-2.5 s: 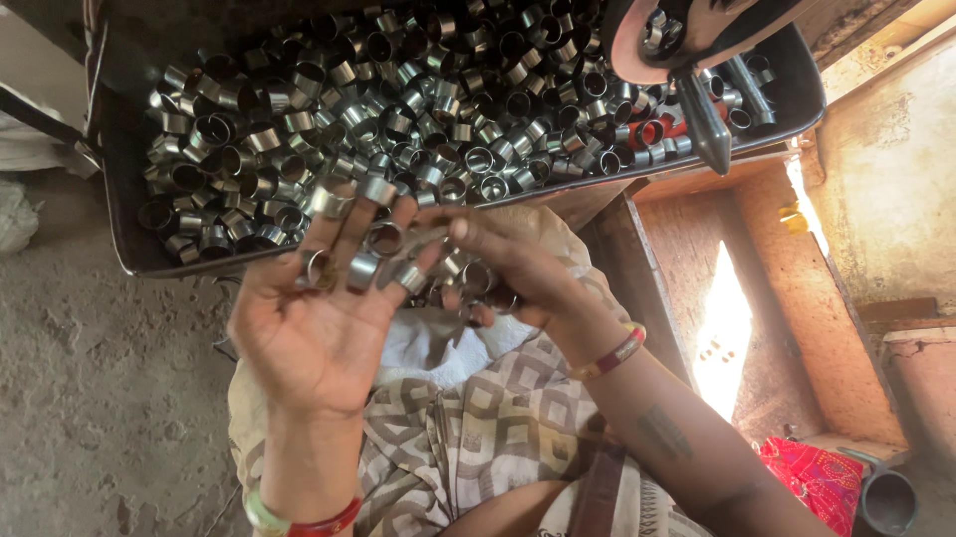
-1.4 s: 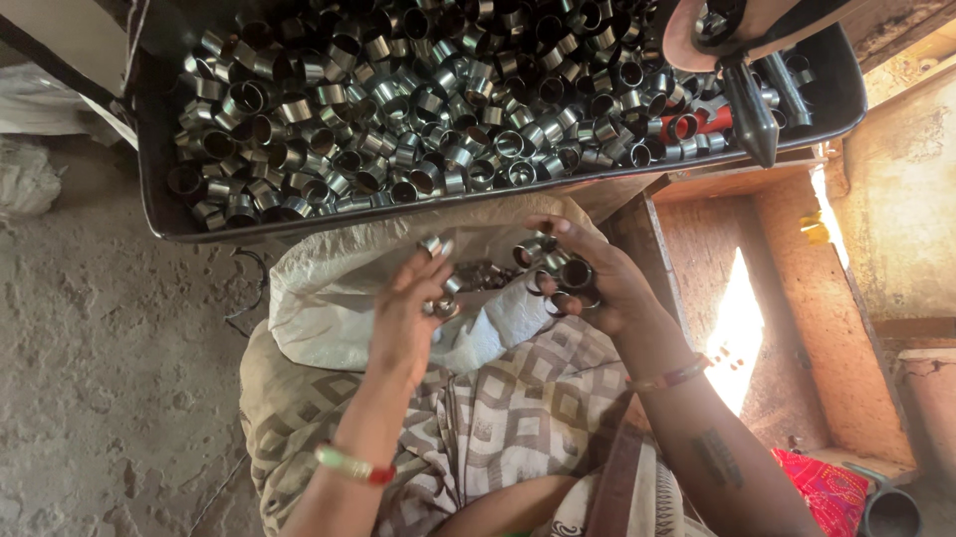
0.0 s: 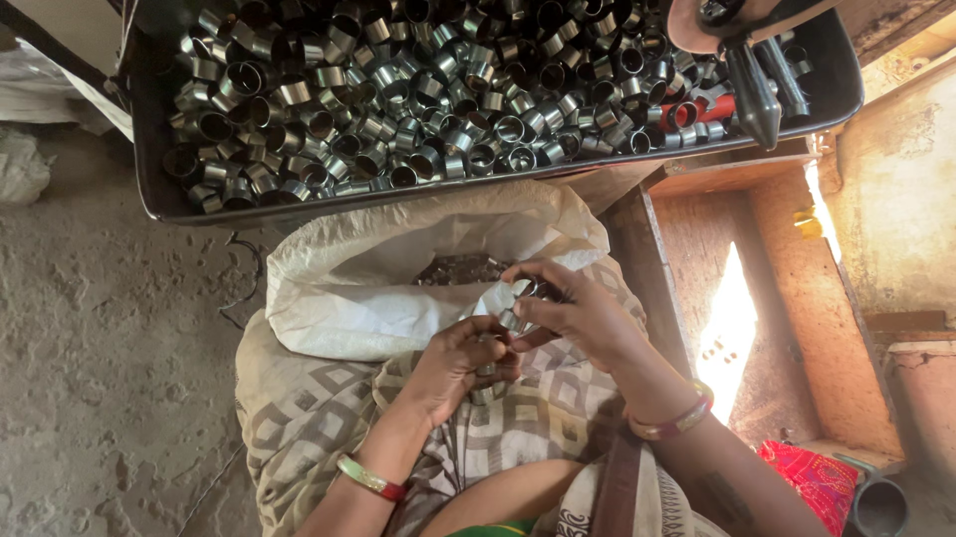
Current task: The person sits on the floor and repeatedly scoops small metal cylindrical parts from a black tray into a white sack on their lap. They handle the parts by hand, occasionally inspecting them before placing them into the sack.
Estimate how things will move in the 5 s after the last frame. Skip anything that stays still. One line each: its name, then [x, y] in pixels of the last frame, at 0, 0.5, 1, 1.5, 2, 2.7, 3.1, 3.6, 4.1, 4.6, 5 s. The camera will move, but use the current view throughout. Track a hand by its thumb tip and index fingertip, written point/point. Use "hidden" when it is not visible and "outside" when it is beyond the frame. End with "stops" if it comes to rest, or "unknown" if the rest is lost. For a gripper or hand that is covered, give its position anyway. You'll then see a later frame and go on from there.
handful of shiny metal rings: [490, 352] [489, 367] [487, 359] [451, 353] [425, 282] hidden hidden hidden hidden hidden hidden
handful of shiny metal rings: [523, 303] [524, 317] [520, 327] [591, 294] [563, 300] [514, 299] [480, 287] hidden hidden hidden hidden
left hand: [503, 342]/[508, 328] [500, 340]/[516, 331] [513, 361]/[518, 351] [442, 298]/[470, 313] [394, 236]/[439, 242] [463, 261]/[465, 233] [454, 250]/[424, 221] [451, 179]/[439, 164] [521, 132]/[476, 112] [533, 113]/[495, 90] [533, 108]/[492, 86]
right hand: [521, 303]/[507, 277] [508, 321]/[499, 304] [503, 330]/[492, 320] [576, 263]/[563, 249] [560, 279]/[538, 270] [557, 243]/[491, 261] [490, 274]/[479, 232] [507, 135]/[509, 126] [950, 115]/[933, 124] outside outside

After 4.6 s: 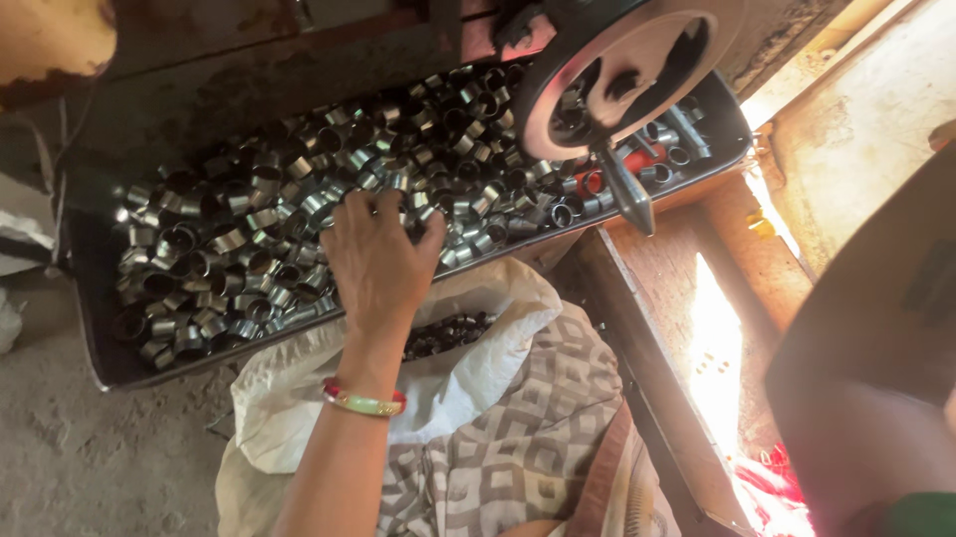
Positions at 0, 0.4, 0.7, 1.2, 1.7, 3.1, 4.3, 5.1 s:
handful of shiny metal rings: hidden hidden hidden hidden hidden hidden [469, 129] [385, 245]
left hand: [433, 215]/[395, 201] [432, 210]/[391, 197] [434, 212]/[391, 200] [435, 211]/[394, 201] [403, 212]/[375, 172] [394, 181]/[376, 187] [370, 197]/[374, 165] [320, 224]/[308, 195]
right hand: [835, 35]/[825, 45] [864, 3]/[853, 12] outside outside [469, 185]/[499, 125] [480, 102]/[488, 97] [470, 76]/[445, 78] [377, 224]/[373, 204]

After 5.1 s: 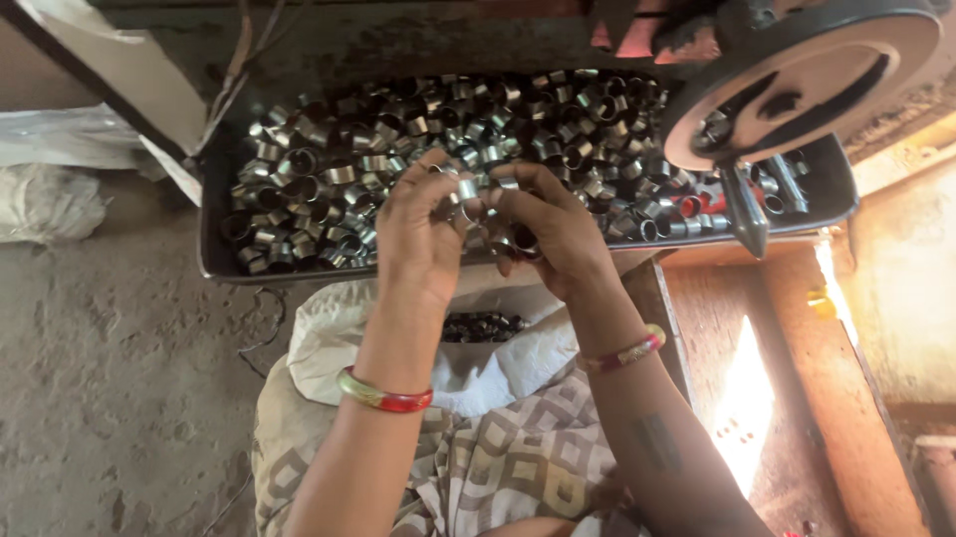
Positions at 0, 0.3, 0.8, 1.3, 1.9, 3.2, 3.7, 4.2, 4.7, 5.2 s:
handful of shiny metal rings: [499, 213] [484, 221] [487, 220] [512, 211] [503, 219] [478, 256] [529, 305] [539, 344] [529, 340] [512, 310]
left hand: [454, 178]/[441, 152] [453, 184]/[445, 164] [468, 194]/[456, 173] [470, 189]/[475, 179] [437, 187]/[466, 189] [438, 247]/[458, 245] [456, 322]/[441, 313] [490, 419]/[473, 410] [462, 369]/[462, 358] [414, 242]/[395, 219]
right hand: [502, 191]/[498, 174] [479, 222]/[486, 188] [470, 235]/[485, 203] [510, 214]/[515, 192] [497, 222]/[503, 194] [463, 274]/[464, 213] [500, 325]/[500, 297] [563, 299]/[505, 304] [572, 285]/[532, 318] [487, 305]/[496, 302]

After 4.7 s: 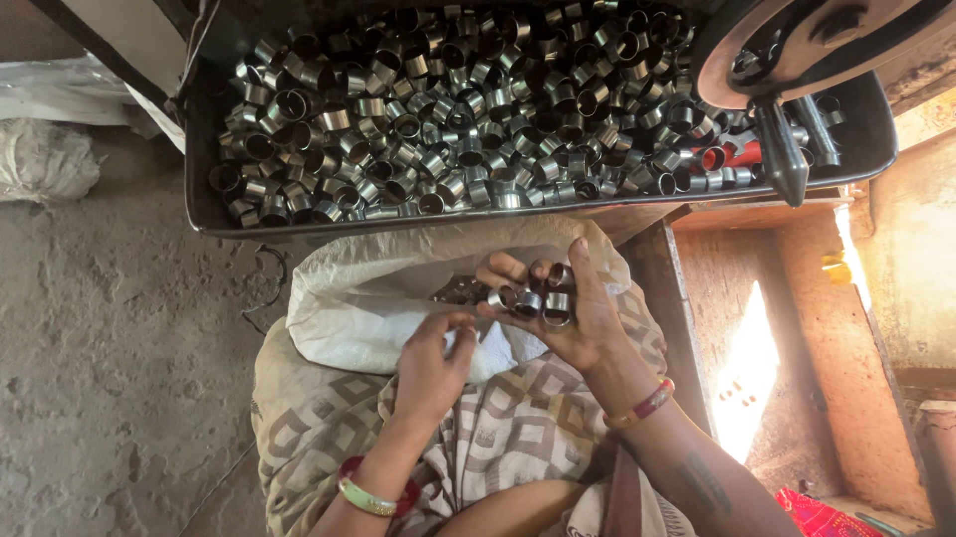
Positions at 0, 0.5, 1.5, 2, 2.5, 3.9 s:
handful of shiny metal rings: [538, 298] [521, 266] hidden hidden hidden hidden
handful of shiny metal rings: hidden hidden [301, 59] [481, 216] [483, 228] [525, 259]
left hand: [467, 328]/[466, 318] [417, 189]/[397, 162] [324, 53]/[299, 12] [468, 206]/[458, 172] [455, 223]/[458, 194] [464, 247]/[468, 234]
right hand: [584, 241]/[542, 274] [494, 260]/[503, 258] [559, 192]/[549, 193] [517, 234]/[499, 205] [529, 232]/[524, 192] [548, 247]/[527, 238]

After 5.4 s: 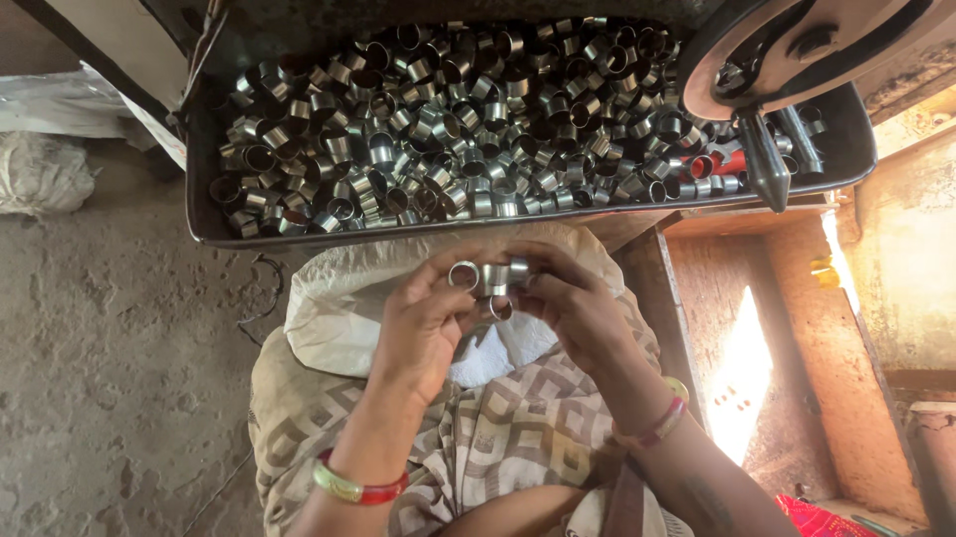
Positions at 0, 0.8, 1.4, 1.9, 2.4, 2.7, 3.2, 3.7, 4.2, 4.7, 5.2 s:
handful of shiny metal rings: hidden [576, 158] [522, 267] [489, 306] hidden hidden hidden hidden hidden hidden hidden
handful of shiny metal rings: hidden hidden hidden hidden hidden hidden [635, 105] [514, 288] [482, 322] [480, 319] [482, 300]
handful of shiny metal rings: hidden hidden hidden hidden hidden hidden hidden hidden hidden [662, 119] [508, 281]
left hand: [473, 295]/[481, 253] [492, 301]/[497, 299] [463, 253]/[508, 257] [468, 267]/[503, 264] [402, 277]/[426, 284] [417, 280]/[445, 283] [460, 282]/[487, 289] [500, 279]/[516, 267] [483, 299]/[495, 300] [472, 289]/[494, 291] [502, 311]/[490, 275]
right hand: [532, 276]/[513, 245] [571, 200]/[569, 159] [535, 253]/[522, 223] [504, 285]/[498, 257] [575, 175]/[628, 81] [543, 178]/[585, 74] [614, 100]/[623, 89] [514, 244]/[488, 240] [578, 103]/[630, 37] [703, 80]/[685, 88] [513, 265]/[504, 256]

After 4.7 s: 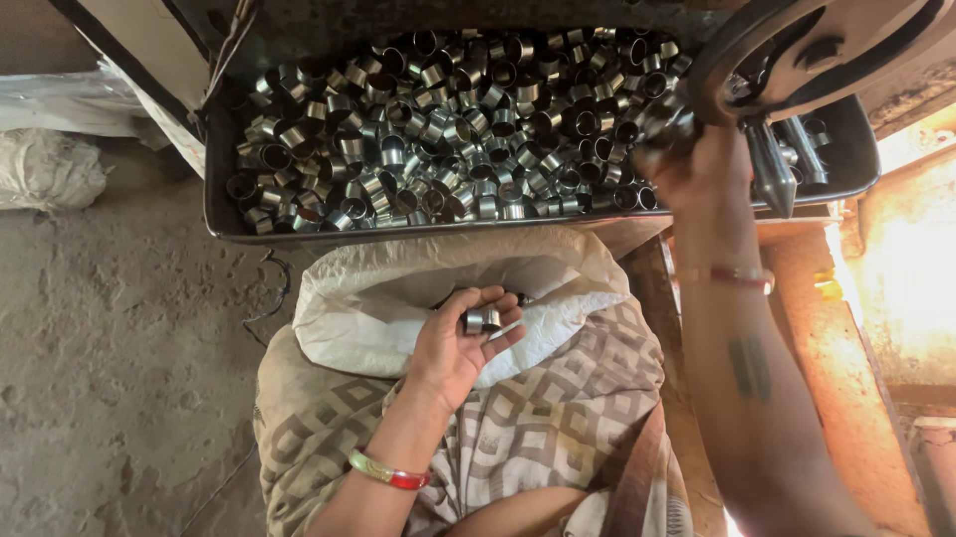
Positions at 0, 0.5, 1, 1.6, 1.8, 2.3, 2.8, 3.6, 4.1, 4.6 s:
handful of shiny metal rings: [481, 321] [483, 302] [481, 320] [476, 313] [461, 306] [476, 328] [488, 353] [497, 350] [478, 325] [493, 350]
handful of shiny metal rings: [663, 124] [510, 283] [492, 303] hidden hidden hidden hidden hidden hidden hidden
handful of shiny metal rings: hidden hidden hidden hidden hidden hidden hidden [614, 112] [596, 241] [530, 301]
left hand: [474, 291]/[495, 293] [503, 312]/[492, 277] [453, 294]/[484, 289] [456, 303]/[473, 281] [464, 309]/[457, 280] [468, 296]/[488, 291] [487, 325]/[502, 323] [496, 321]/[512, 317] [467, 304]/[483, 282] [491, 316]/[505, 309]
right hand: [703, 84]/[686, 93] [514, 267]/[505, 258] [499, 297]/[483, 276] [559, 256]/[540, 245] [595, 238]/[572, 220] [563, 260]/[565, 232] [625, 119]/[691, 59] [592, 120]/[629, 78] [611, 214]/[597, 208] [512, 313]/[526, 290]

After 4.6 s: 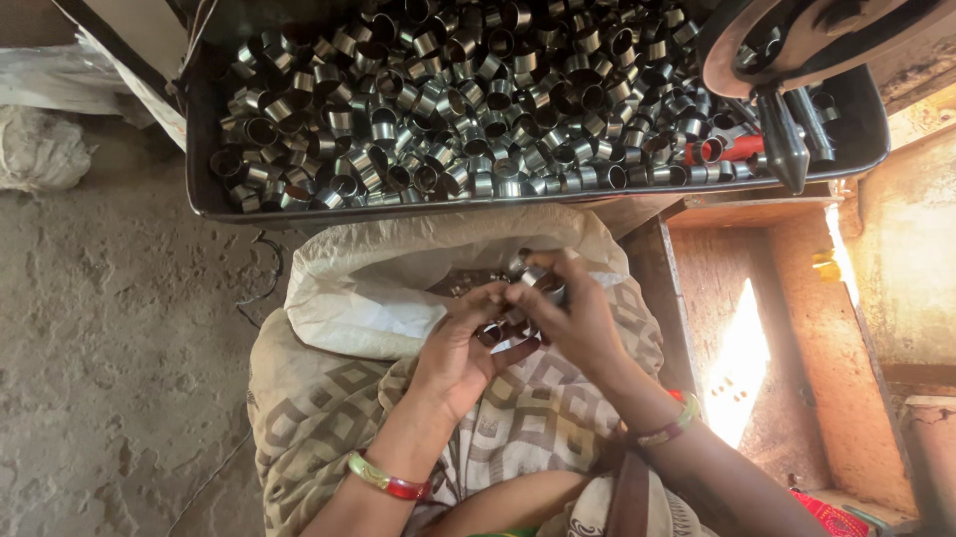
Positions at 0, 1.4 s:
handful of shiny metal rings: [494, 330] [479, 314]
left hand: [493, 295]/[506, 288] [461, 271]/[497, 280]

